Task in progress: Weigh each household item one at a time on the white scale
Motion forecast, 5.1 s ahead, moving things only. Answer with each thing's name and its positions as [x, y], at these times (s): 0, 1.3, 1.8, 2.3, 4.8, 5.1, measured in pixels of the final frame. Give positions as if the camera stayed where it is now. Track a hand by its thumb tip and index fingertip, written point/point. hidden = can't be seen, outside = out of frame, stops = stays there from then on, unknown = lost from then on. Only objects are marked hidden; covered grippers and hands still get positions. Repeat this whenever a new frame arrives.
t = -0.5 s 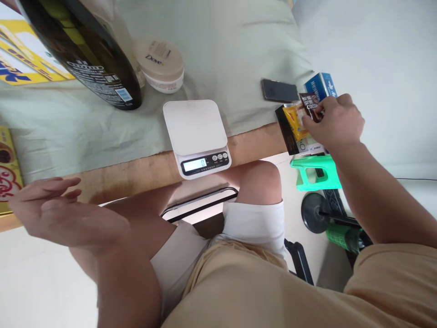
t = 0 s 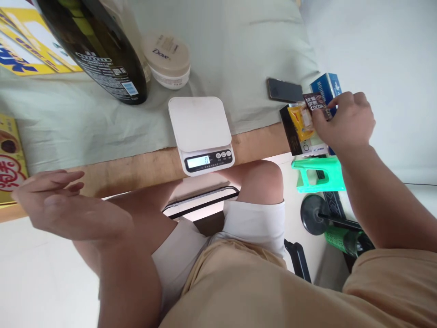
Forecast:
yellow cream puff box: [11, 157] outside [169, 117] [202, 111] [281, 129] [278, 129]
left hand: [35, 191]/[65, 185] outside [169, 194]/[153, 145] [157, 169]/[135, 135] [283, 173]/[273, 146] [282, 170]/[268, 147]
right hand: [317, 113]/[329, 106] outside unknown

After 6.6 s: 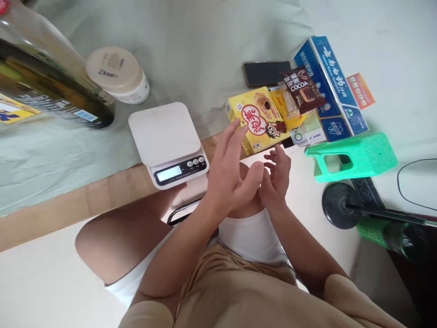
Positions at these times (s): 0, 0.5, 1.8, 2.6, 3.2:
dark green pump bottle: [55, 87] [55, 87] [54, 32] [177, 81] [177, 83]
left hand: [260, 164]/[254, 127] outside [29, 180]/outside [91, 155]/[85, 112] [85, 141]/[80, 158]
right hand: [260, 169]/[275, 145] [195, 170]/[194, 141] outside [172, 121]/[171, 97] [208, 110]/[199, 113]

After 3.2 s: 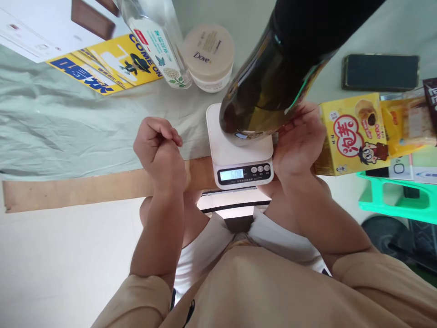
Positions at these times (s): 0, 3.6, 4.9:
dark green pump bottle: [280, 73] outside outside
Dove cream jar: [210, 56] [210, 56] [253, 109]
left hand: [175, 126]/[169, 142] [158, 121]/[188, 102] [119, 131]/[178, 116]

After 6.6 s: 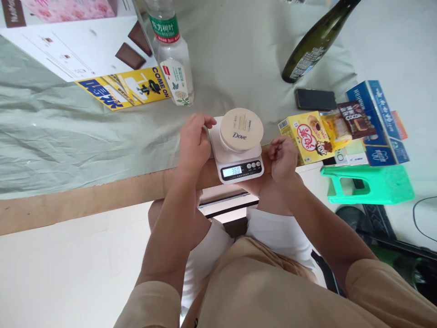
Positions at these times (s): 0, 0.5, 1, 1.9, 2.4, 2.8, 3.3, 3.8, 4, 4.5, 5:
Dove cream jar: [240, 131] [235, 133] [258, 114] [296, 97] stops
clear tea bottle with green label: [172, 55] [172, 55] [172, 55] [172, 55] [173, 46] [282, 56] [271, 107] [261, 101] stops
left hand: [204, 130]/[213, 128] [205, 133]/[213, 136] [202, 132]/[210, 134] [199, 130]/[205, 129] [195, 133]/[201, 130] [188, 130]/[194, 124] [205, 130]/[211, 126] [224, 134]/[224, 120] [213, 117]/[211, 119] [204, 124]/[205, 134] [201, 124]/[203, 130]
right hand: [285, 137]/[273, 146] [222, 150]/[229, 114] [244, 132]/[252, 95] [244, 94]/[247, 64] [172, 89]/[183, 69] [241, 93]/[264, 71] [241, 143]/[252, 116] [256, 138]/[254, 119] [285, 133]/[272, 138] [292, 131]/[275, 145] [285, 133]/[275, 146]

